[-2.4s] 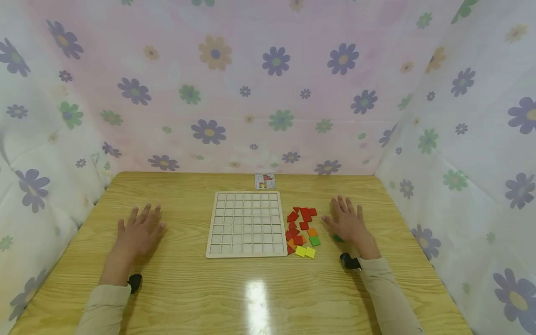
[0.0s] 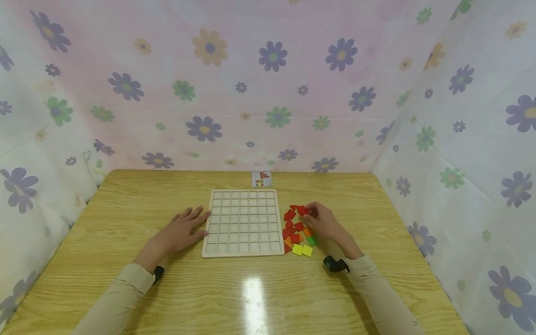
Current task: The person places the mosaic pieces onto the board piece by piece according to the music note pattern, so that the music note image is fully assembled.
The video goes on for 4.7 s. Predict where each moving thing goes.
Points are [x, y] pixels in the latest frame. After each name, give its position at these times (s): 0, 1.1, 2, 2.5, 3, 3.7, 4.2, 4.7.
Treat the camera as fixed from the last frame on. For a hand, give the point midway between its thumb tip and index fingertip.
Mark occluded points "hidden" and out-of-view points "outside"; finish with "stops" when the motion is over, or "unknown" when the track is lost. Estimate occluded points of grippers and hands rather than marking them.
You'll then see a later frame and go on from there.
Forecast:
red square tile: hidden [273, 223] [262, 217] [261, 203] [257, 196] [248, 193] stops
right hand: [310, 213] [276, 225] [267, 219] [265, 205] [261, 198] [251, 194] stops

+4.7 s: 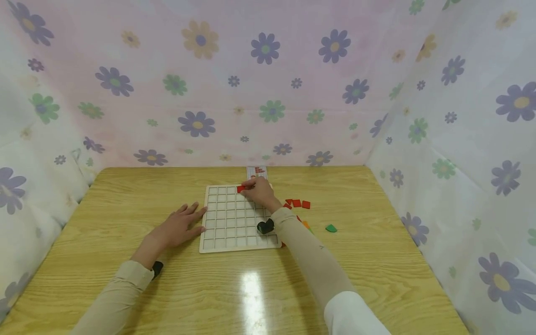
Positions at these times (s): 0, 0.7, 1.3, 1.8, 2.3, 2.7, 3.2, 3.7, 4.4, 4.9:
red triangle tile: [289, 202] [289, 202] [289, 202] [289, 202] [289, 202] [289, 202] [289, 201] [288, 201] [289, 201] [273, 202]
right hand: [245, 189] [244, 189] [244, 189] [245, 189] [253, 184] [272, 187] [294, 201] [293, 202] [293, 201] [278, 203]

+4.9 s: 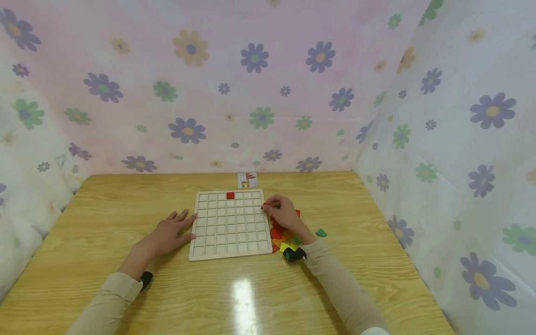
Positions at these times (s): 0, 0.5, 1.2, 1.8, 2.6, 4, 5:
red triangle tile: [264, 207] [248, 208] [242, 195] [240, 194] stops
right hand: [268, 208] [254, 207] [247, 195] [244, 194] [243, 196] [242, 197] [245, 191]

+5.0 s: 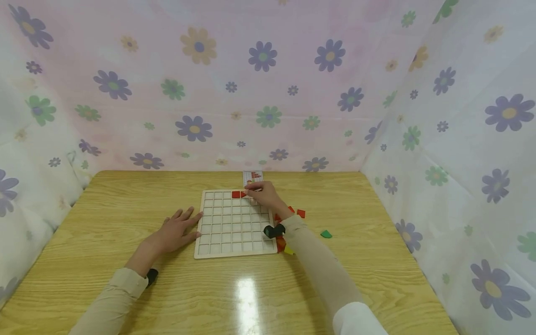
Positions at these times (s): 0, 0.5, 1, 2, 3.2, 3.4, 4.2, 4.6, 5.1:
red square tile: [291, 209] [290, 209] [290, 209] [290, 209] [255, 213] [248, 209] [238, 202] stops
right hand: [250, 190] [276, 202] [294, 210] [293, 212] [259, 212] [253, 209] [243, 200] stops

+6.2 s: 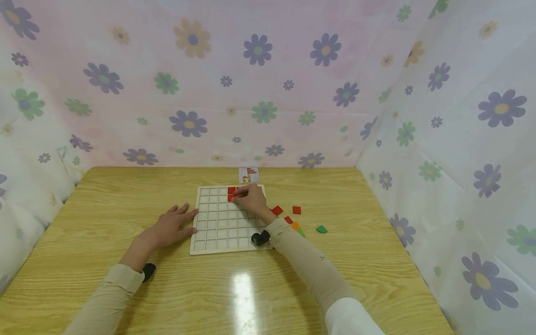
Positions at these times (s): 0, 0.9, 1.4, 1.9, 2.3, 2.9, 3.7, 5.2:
red square tile: [277, 210] [277, 210] [277, 210] [277, 210] [276, 210] [277, 211] [279, 210] [247, 203]
right hand: [237, 198] [239, 192] [261, 199] [282, 210] [281, 211] [282, 213] [282, 212] [251, 203]

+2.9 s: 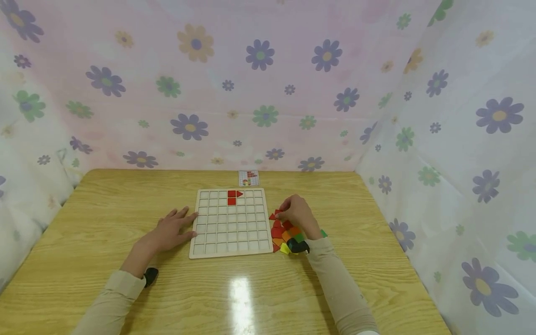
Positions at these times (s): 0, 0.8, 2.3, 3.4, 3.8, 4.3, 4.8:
red square tile: [277, 214] [279, 213] [247, 206] [241, 200] stops
right hand: [282, 216] [282, 215] [251, 206] [246, 199] stops

